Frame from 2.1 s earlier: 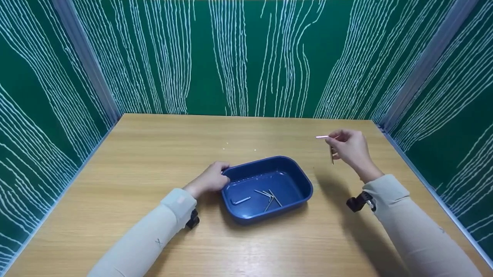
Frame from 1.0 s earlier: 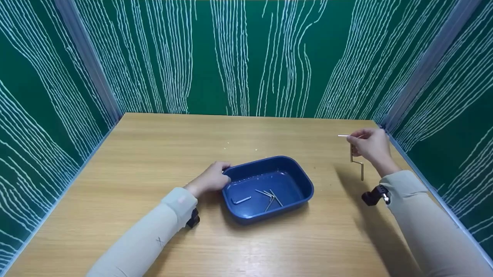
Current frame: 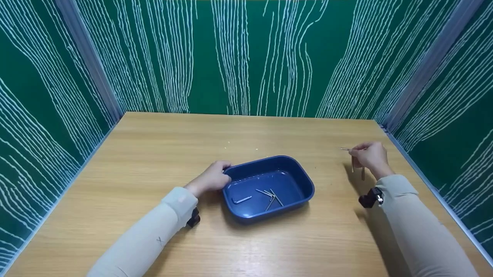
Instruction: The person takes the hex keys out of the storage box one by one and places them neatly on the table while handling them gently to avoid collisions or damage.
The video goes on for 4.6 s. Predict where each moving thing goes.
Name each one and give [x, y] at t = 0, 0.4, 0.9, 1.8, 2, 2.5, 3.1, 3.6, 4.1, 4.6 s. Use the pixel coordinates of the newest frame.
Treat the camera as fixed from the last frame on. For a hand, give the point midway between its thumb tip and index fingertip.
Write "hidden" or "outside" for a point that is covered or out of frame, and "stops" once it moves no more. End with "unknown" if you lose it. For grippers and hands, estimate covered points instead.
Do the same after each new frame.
right hand: [360, 150] [363, 155] [362, 162] [365, 157] [365, 151] [361, 143] [349, 141] [341, 142] [331, 144] [318, 148]

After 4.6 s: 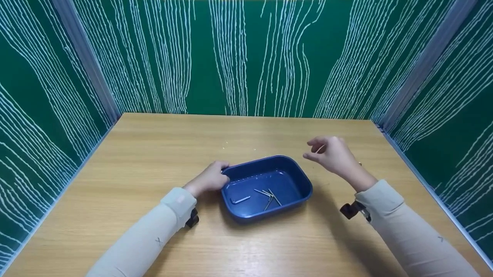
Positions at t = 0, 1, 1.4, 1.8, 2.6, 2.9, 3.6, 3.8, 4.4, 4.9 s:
L-shaped metal hex key: [275, 198] [275, 198] [275, 198] [275, 198] [275, 198] [274, 196] [272, 191] [271, 190] stops
right hand: [315, 149] [299, 164] [296, 171] [292, 176] [287, 189] [283, 194] [285, 190] [283, 188] [285, 186] [292, 188]

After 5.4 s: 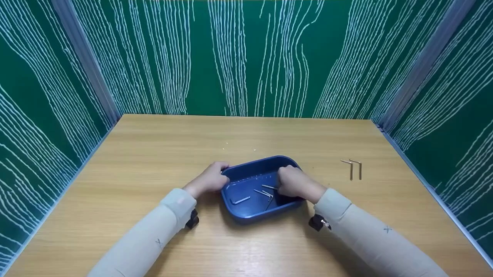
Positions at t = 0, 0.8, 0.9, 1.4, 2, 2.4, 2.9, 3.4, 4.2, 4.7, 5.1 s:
L-shaped metal hex key: [271, 187] [270, 184] [270, 183] [272, 174] [273, 171] [275, 166] [284, 166] [291, 161] [301, 158] [308, 156] [315, 156]
right hand: [293, 186] [288, 184] [287, 183] [284, 172] [285, 170] [285, 167] [290, 162] [298, 157] [308, 154] [316, 153] [322, 152]

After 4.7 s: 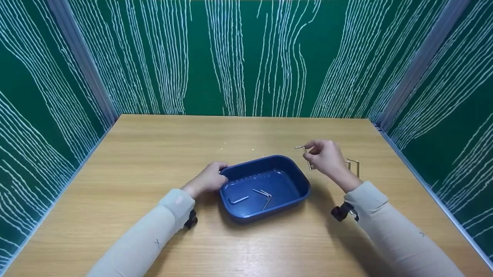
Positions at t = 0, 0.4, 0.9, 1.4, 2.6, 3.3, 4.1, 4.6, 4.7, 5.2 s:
L-shaped metal hex key: [307, 155] [313, 154] [318, 155] [323, 156] [336, 154] [342, 156] [342, 161] [342, 166] stops
right hand: [314, 152] [321, 151] [326, 151] [332, 151] [342, 149] [349, 150] [351, 157] [351, 162] stops

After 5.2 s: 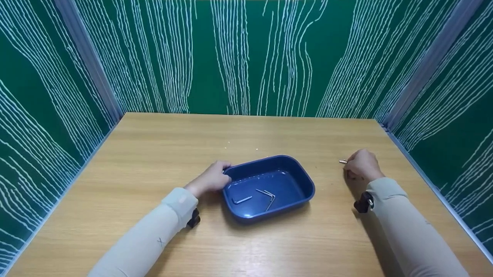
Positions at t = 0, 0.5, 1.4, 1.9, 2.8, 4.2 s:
right hand: [355, 167] [354, 169] [356, 151] [351, 148] [337, 149] [315, 158]

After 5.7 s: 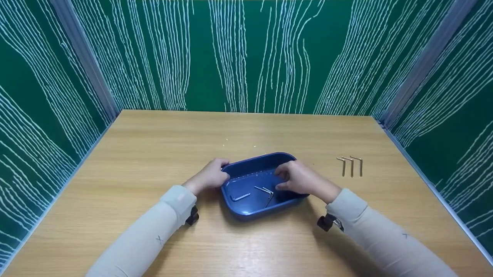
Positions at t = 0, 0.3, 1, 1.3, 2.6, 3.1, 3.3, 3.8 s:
thin L-shaped metal hex key: [271, 197] [271, 197] [272, 194] [275, 190] [274, 190] [278, 188] [278, 187] [282, 185]

